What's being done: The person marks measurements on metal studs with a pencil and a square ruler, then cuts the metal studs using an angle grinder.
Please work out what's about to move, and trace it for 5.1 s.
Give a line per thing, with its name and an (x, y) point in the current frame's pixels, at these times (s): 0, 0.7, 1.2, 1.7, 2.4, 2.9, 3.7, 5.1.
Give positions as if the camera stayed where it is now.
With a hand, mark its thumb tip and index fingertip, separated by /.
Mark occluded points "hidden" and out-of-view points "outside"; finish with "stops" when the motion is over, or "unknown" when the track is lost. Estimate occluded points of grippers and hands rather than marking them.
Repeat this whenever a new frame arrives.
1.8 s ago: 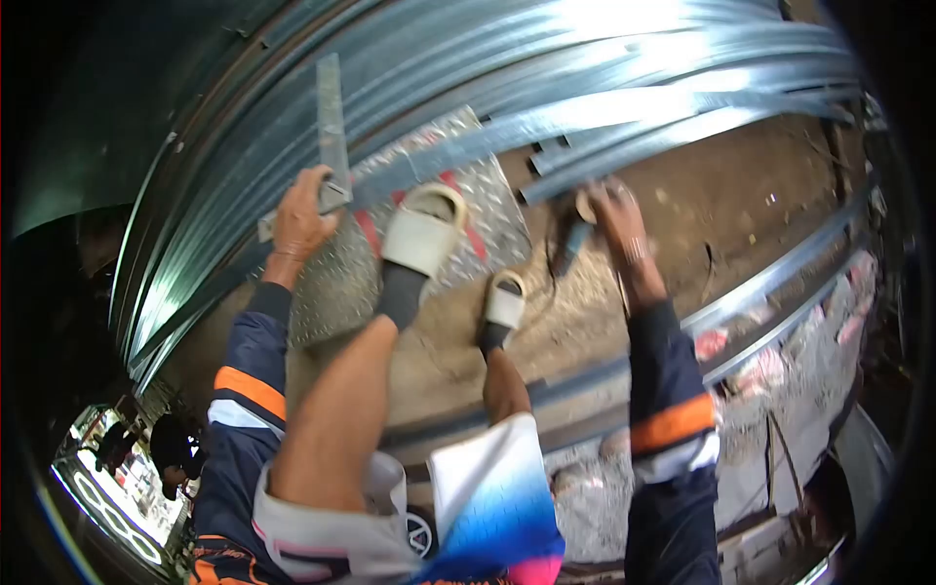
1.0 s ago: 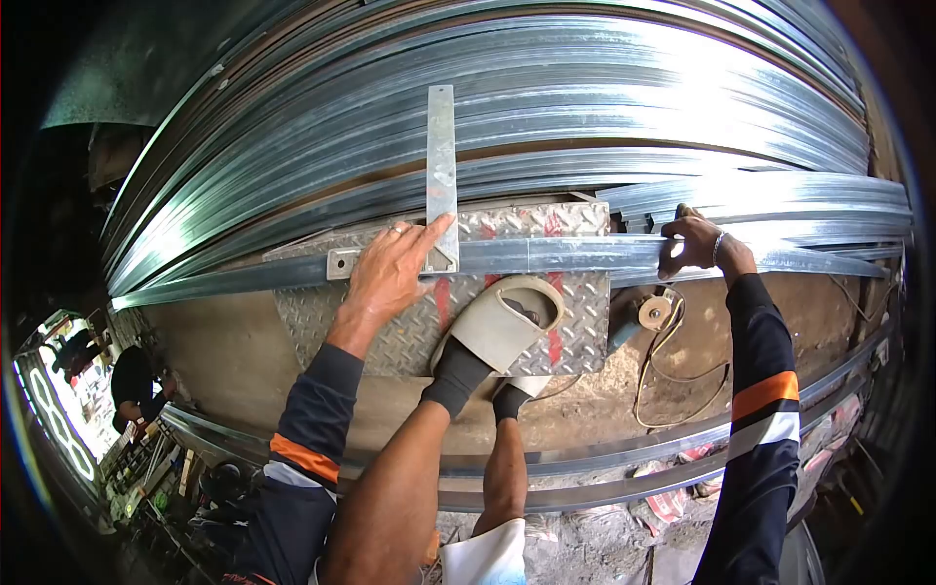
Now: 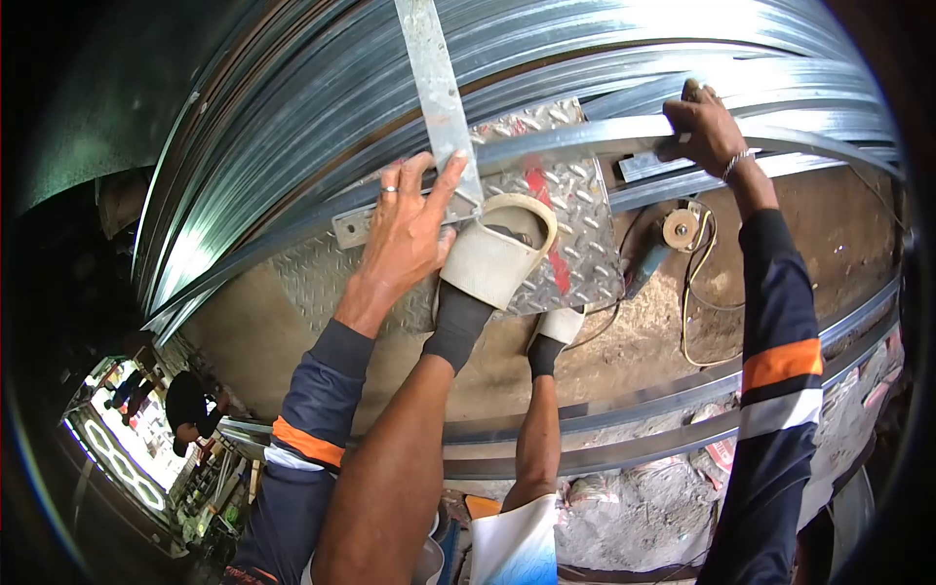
steel L-shaped square ruler: (445, 120) (468, 138) (468, 143) (467, 142) (475, 132) (476, 133) (473, 133) (471, 139)
left hand: (444, 228)/(464, 157) (458, 215)/(480, 168) (458, 227)/(487, 186) (455, 218)/(484, 177) (459, 203)/(482, 160) (460, 205)/(483, 160) (456, 204)/(482, 160) (465, 226)/(493, 188)

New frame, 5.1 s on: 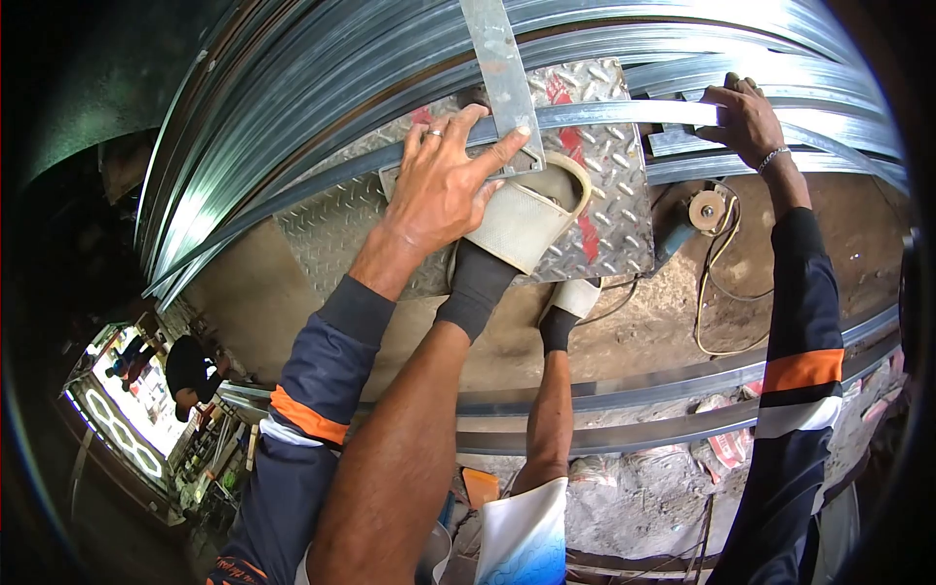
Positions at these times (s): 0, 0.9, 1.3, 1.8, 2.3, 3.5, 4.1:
steel L-shaped square ruler: (506, 85) (500, 74) (498, 68) (498, 69) (500, 72) (506, 67) (504, 95)
long galvanized metal stud: (546, 117) (540, 118) (542, 116) (528, 116) (544, 117) (546, 96) (542, 123)
small pale marking pencil stub: hidden (575, 208) (568, 151) (560, 154) (552, 157) hidden hidden
left hand: (493, 178)/(528, 138) (488, 180)/(520, 136) (487, 179)/(519, 133) (485, 178)/(516, 132) (487, 177)/(522, 131) (460, 146)/(504, 88) (463, 187)/(507, 131)
right hand: (707, 131)/(707, 100) (576, 210)/(576, 199) (574, 156)/(574, 144) (534, 118)/(543, 113) (567, 178)/(573, 180) (671, 107)/(684, 90) (680, 134)/(679, 100)

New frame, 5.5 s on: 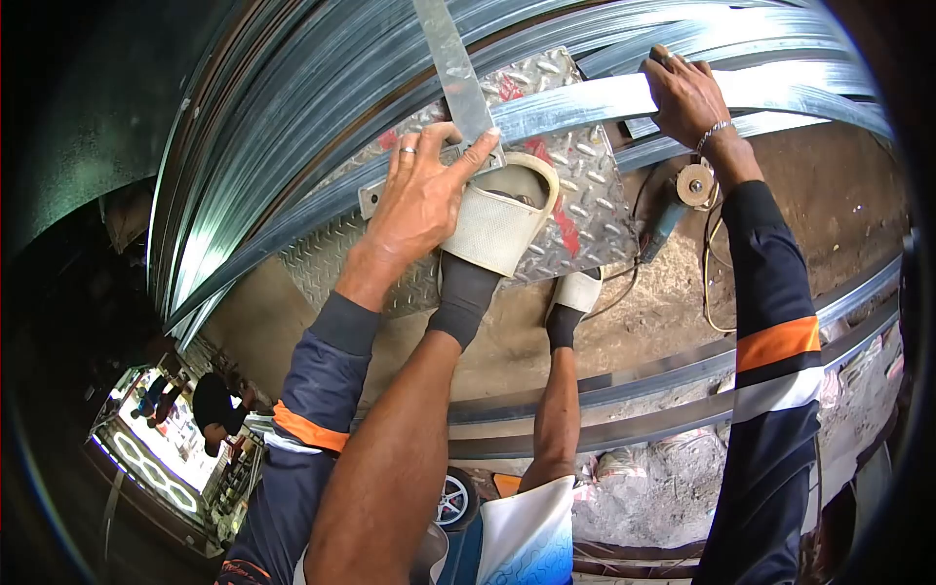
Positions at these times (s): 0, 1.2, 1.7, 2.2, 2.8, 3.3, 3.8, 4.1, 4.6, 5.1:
steel L-shaped square ruler: (464, 95) (474, 107) (495, 97) (512, 86) (516, 97) (518, 94) stops
long galvanized metal stud: (512, 120) (515, 117) (530, 98) (545, 82) stops
left hand: (446, 184)/(494, 137) (469, 200)/(491, 158) (486, 188)/(507, 144) (497, 165)/(526, 126) (506, 160)/(531, 127) stops
right hand: (661, 89)/(653, 73) (667, 102)/(652, 74) (670, 73)/(661, 51) (683, 62)/(670, 45) (668, 64)/(669, 40) stops

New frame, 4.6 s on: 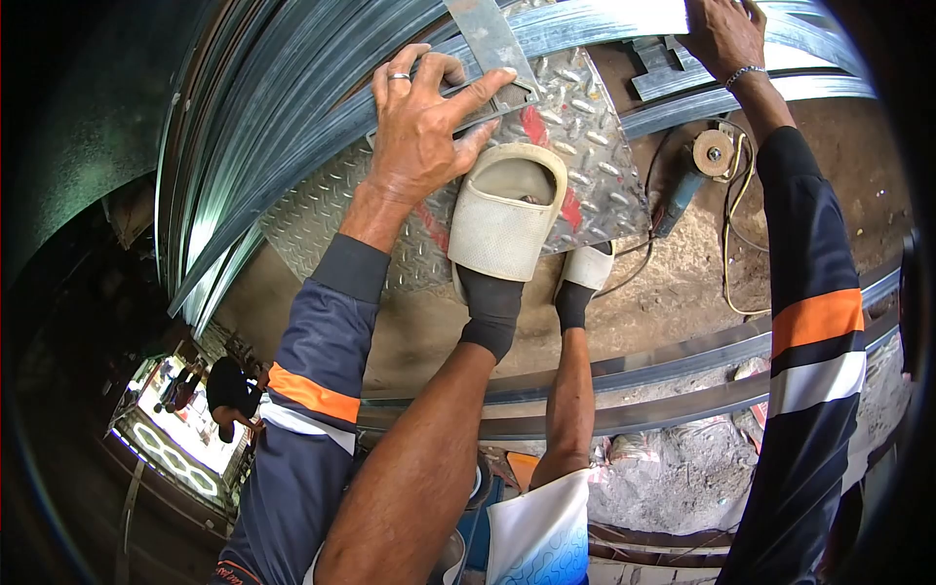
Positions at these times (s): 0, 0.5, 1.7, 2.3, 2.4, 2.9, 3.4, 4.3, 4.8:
steel L-shaped square ruler: (490, 41) (490, 41) (490, 38) (489, 39) (489, 39) (487, 36) (476, 23) stops
long galvanized metal stud: (529, 32) (529, 33) (528, 30) (526, 31) (526, 31) (523, 31) (520, 35) (504, 31) (519, 33)
right hand: (668, 12)/outside (669, 14)/outside (681, 19)/outside (678, 28)/outside (678, 28)/outside (695, 27)/outside (559, 37)/(558, 23) (513, 44)/(523, 42) (644, 76)/(645, 73)

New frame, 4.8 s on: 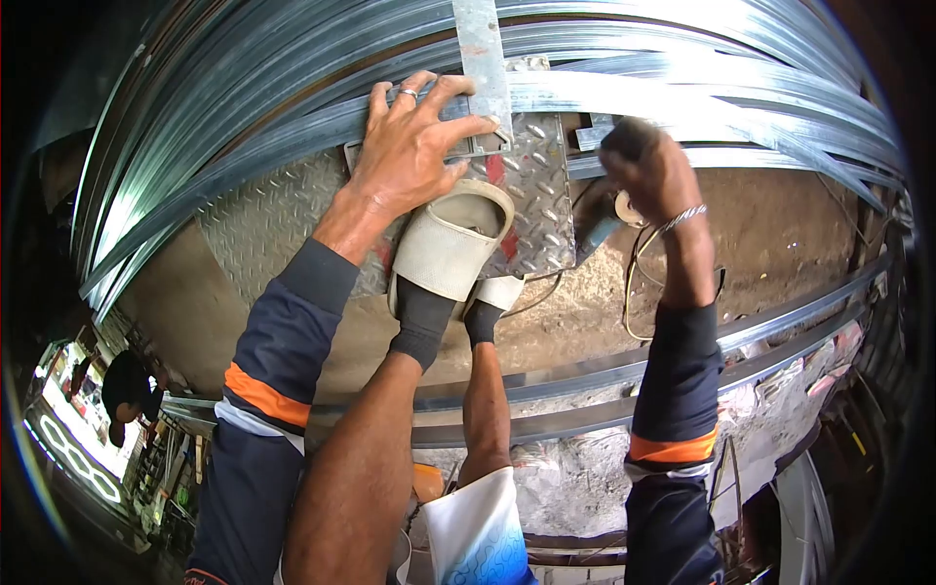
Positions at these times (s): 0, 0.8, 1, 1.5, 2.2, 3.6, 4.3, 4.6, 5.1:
steel L-shaped square ruler: (483, 66) (467, 63) (475, 74) (491, 97) (496, 103) (498, 96) (495, 89) (493, 89) (492, 78)
long galvanized metal stud: (518, 91) (504, 96) (509, 99) (516, 111) (519, 98) (524, 110) stops
left hand: (458, 157)/(489, 129) (446, 159)/(476, 115) (451, 178)/(488, 140) (456, 178)/(500, 142) (465, 162)/(503, 129) (475, 175)/(508, 142) stops
right hand: (605, 150)/(606, 147) (628, 121)/(633, 87) (634, 128)/(646, 94) (635, 132)/(647, 107) (624, 117)/(643, 86) (630, 130)/(640, 111) (630, 126)/(639, 103) stops

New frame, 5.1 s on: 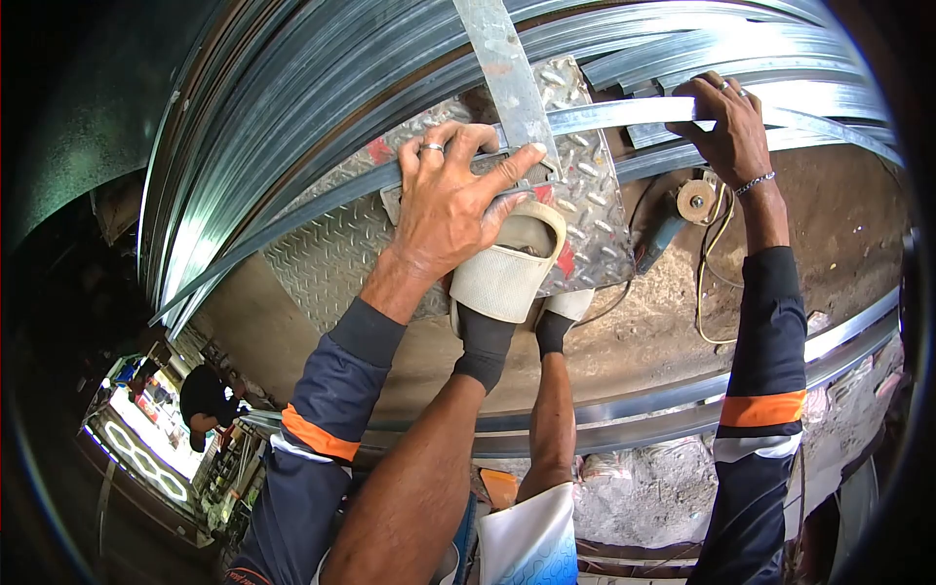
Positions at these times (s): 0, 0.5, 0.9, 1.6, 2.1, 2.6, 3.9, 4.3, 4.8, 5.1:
steel L-shaped square ruler: (513, 91) (501, 62) (501, 59) (505, 64) (504, 60) stops
right hand: (676, 119)/(683, 90) (682, 129)/(683, 95) (688, 131)/(679, 88) (680, 120)/(665, 79) (570, 135)/(581, 127) (567, 122)/(576, 116) stops

